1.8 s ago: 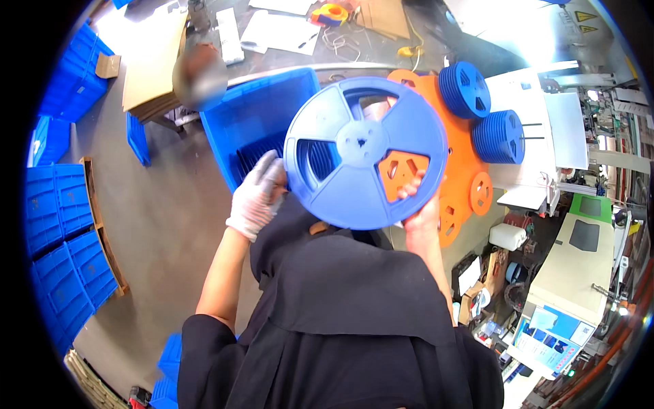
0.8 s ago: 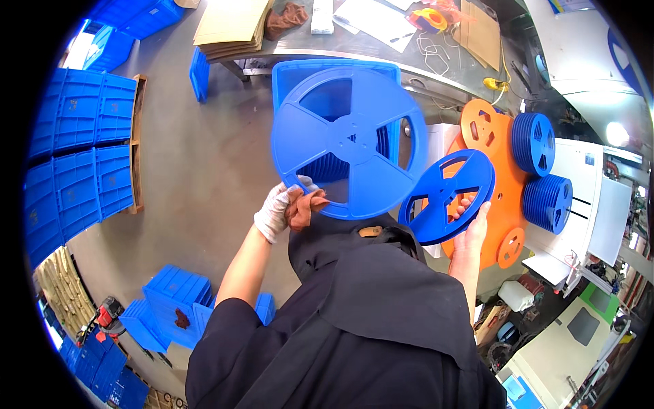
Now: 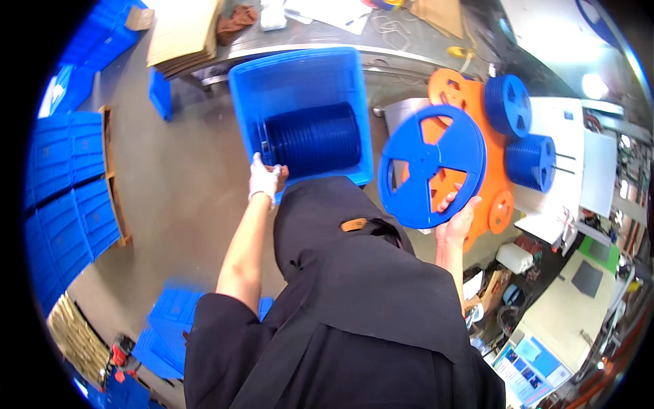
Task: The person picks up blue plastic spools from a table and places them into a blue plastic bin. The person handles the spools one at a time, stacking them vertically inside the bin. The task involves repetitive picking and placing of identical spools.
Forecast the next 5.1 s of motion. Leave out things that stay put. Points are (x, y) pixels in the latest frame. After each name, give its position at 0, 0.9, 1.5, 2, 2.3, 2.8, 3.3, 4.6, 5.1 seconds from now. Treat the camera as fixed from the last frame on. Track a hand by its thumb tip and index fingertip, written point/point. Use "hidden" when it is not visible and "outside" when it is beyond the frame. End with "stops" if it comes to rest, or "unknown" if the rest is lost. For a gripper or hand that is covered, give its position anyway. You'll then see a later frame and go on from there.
reddish-brown cloth: (280, 174) (377, 129) (317, 164) (350, 180) (326, 168) (298, 189) (352, 134) hidden hidden
blue plastic spool: (432, 165) (371, 162) (399, 134) (302, 146) (284, 144) (266, 177) (327, 119) hidden hidden
left hand: (275, 167)/(253, 152) (383, 178)/(397, 158) (315, 148)/(305, 128) (280, 162)/(323, 145) (263, 156)/(296, 144) (256, 187)/(273, 178) (333, 130)/(341, 129) (310, 220)/(305, 213) (327, 211)/(320, 206)
right hand: (482, 196)/(457, 185) (454, 192)/(430, 194) (481, 178)/(449, 166) (438, 167)/(432, 146) (405, 161)/(400, 155) (349, 149)/(363, 138) (328, 148)/(332, 143) (492, 88)/(504, 94) (473, 93)/(477, 98)

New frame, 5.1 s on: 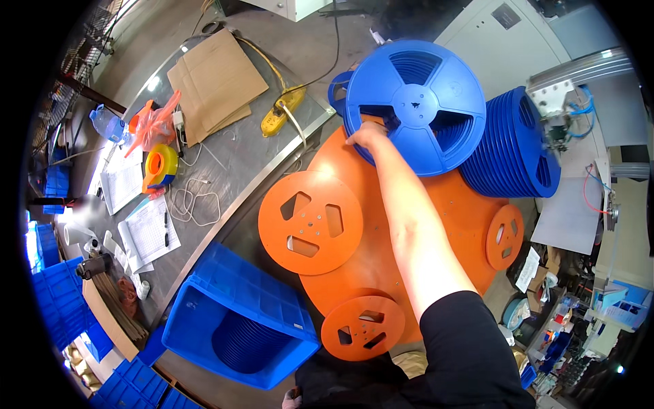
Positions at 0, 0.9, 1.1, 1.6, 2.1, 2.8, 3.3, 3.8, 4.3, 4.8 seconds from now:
reddish-brown cloth: hidden (282, 388) (270, 396) (269, 396) (298, 404) (305, 398) outside outside outside outside
stack of blue spools: (414, 107) (383, 322) (380, 325) (387, 325) (396, 330) (428, 343) (394, 405) outside stops
left hand: (301, 392)/(297, 385) (285, 393)/(278, 383) (274, 403)/(267, 391) (272, 402)/(266, 391) outside/(296, 400) (316, 400)/(309, 391) outside/(282, 402) outside outside outside
right hand: (347, 143)/(362, 133) (352, 370)/(353, 362) (351, 371)/(353, 361) (367, 367)/(364, 361) (383, 374)/(380, 367) (412, 382)/(415, 377) outside outside outside outside

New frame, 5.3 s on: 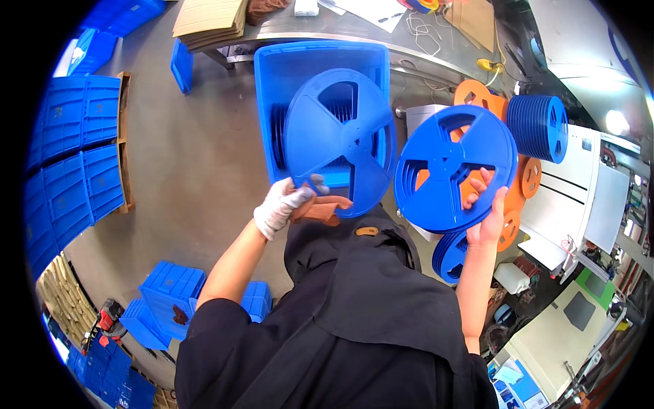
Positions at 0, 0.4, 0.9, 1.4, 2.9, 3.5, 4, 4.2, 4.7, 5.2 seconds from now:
reddish-brown cloth: (323, 210) (289, 211) (261, 238) (269, 221) (270, 197) (406, 144) (373, 165) (360, 173) (330, 193) (343, 142)
blue plastic spool: (341, 143) (323, 134) (254, 173) (252, 167) hidden hidden hidden hidden hidden hidden
blue plastic spool: (454, 167) (443, 179) (329, 140) (300, 123) (357, 149) (397, 176) (431, 173) (415, 169) (364, 134) (344, 103)
blue plastic spool: hidden hidden hidden hidden hidden hidden hidden (462, 183) (441, 204) (432, 209)
left hand: (311, 191)/(318, 182) (269, 194)/(286, 180) (242, 232)/(248, 228) (259, 220)/(258, 215) (259, 188)/(269, 182) (394, 182)/(409, 162) (354, 201)/(375, 180) (350, 206)/(362, 192) (313, 173)/(320, 170) (334, 126)/(333, 126)
right hand: (507, 188)/(484, 172) (496, 195)/(473, 178) (363, 134)/(341, 137) (320, 109)/(312, 120) (423, 152)/(400, 153) (472, 215)/(450, 209) (498, 211)/(477, 189) (496, 194)/(473, 177) (466, 215)/(456, 210) (452, 226)/(444, 217)

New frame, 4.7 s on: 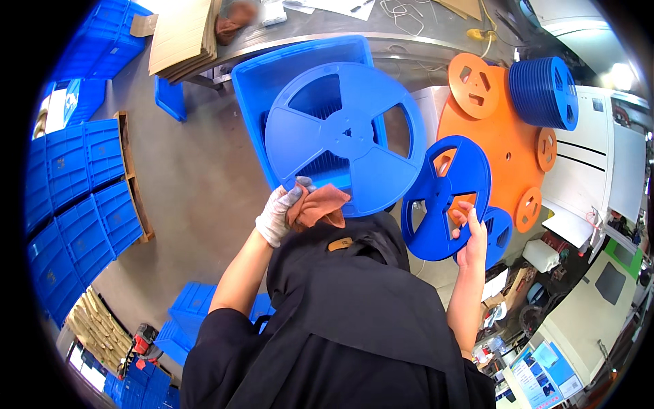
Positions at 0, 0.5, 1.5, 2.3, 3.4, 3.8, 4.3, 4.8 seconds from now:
reddish-brown cloth: (319, 206) (332, 147) (358, 130) (361, 111) (326, 195) (351, 135) (370, 131) (371, 138)
blue plastic spool: (345, 137) (326, 105) hidden hidden hidden hidden hidden hidden
blue plastic spool: (446, 198) (438, 204) (452, 191) (428, 179) (335, 124) (340, 92) (356, 89) (364, 97)
left hand: (297, 189)/(307, 182) (319, 132)/(319, 131) (357, 114)/(357, 117) (347, 131)/(363, 117) (317, 166)/(321, 169) (342, 113)/(344, 117) (363, 111)/(363, 114) (367, 116)/(369, 119)
right hand: (474, 208)/(463, 203) (461, 221)/(453, 211) (491, 234)/(473, 227) (488, 229)/(473, 229) (464, 209)/(451, 200) (444, 216)/(432, 211) (450, 238)/(440, 232) (458, 256)/(450, 250)

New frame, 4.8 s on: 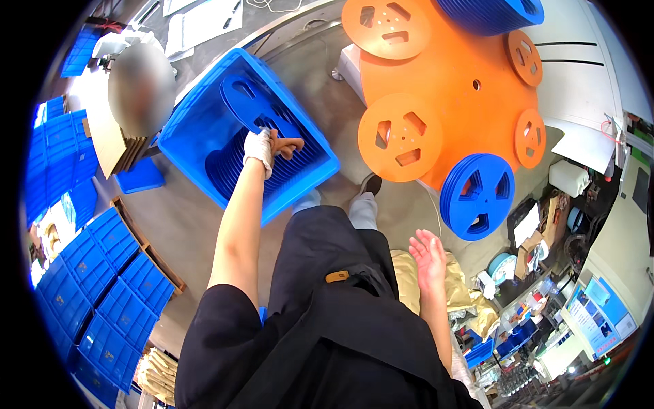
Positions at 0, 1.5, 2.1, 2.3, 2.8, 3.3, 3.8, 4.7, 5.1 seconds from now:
reddish-brown cloth: (286, 146) (327, 245) (298, 199) (322, 164) (168, 205) (184, 194) (269, 175) (239, 259) (233, 279)
stack of blue spools: (477, 196) (489, 187) (529, 219) (449, 216) (203, 310) (192, 276) (251, 236) (299, 217) (327, 185)
blue plastic spool: hidden hidden hidden hidden (212, 275) (204, 252) (258, 223) (240, 198) (190, 202)
left hand: (270, 128)/(276, 128) (341, 257)/(327, 245) (310, 211)/(303, 199) (332, 191)/(320, 168) (205, 226)/(181, 204) (229, 232)/(207, 204) (279, 228)/(266, 202) (245, 254)/(242, 236) (207, 263)/(216, 246)
right hand: (433, 239)/(424, 232) (458, 177)/(461, 174) (527, 204)/(525, 211) (495, 209)/(485, 213) (315, 343)/(297, 320) (286, 310)/(281, 297) (393, 259)/(357, 264) (307, 122)/(261, 144) (386, 147)/(356, 166)

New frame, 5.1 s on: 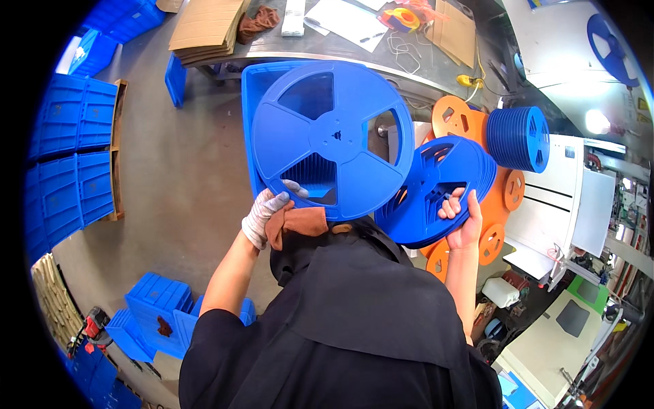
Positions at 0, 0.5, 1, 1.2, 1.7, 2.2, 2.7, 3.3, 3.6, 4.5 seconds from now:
reddish-brown cloth: (297, 223) (298, 198) (328, 156) (338, 155) (341, 156) (429, 164) (405, 162) (336, 158) (334, 180) (307, 209)
stack of blue spools: (439, 192) (437, 204) (447, 220) (448, 222) (460, 213) (422, 197) (415, 205) (416, 200) (417, 190) (440, 213)
blue plastic spool: (334, 139) (317, 131) (326, 112) (337, 112) (351, 114) hidden hidden hidden hidden hidden
blue plastic spool: hidden (432, 203) (443, 219) (444, 221) (455, 211) (417, 196) (411, 204) (411, 197) (414, 187) (351, 138)
left hand: (287, 194)/(296, 187) (289, 174)/(293, 168) (321, 136)/(322, 134) (333, 137)/(333, 135) (341, 141)/(338, 139) (422, 204)/(437, 188) (393, 195)/(407, 180) (328, 174)/(343, 163) (335, 210)/(356, 196) (299, 181)/(307, 171)
right hand: (474, 191)/(457, 192) (470, 214)/(457, 213) (469, 237)/(459, 235) (468, 241)/(458, 238) (481, 243)/(471, 238) (477, 240)/(460, 238) (462, 246)/(446, 244) (473, 239)/(456, 238) (487, 209)/(470, 211) (475, 216)/(459, 211)

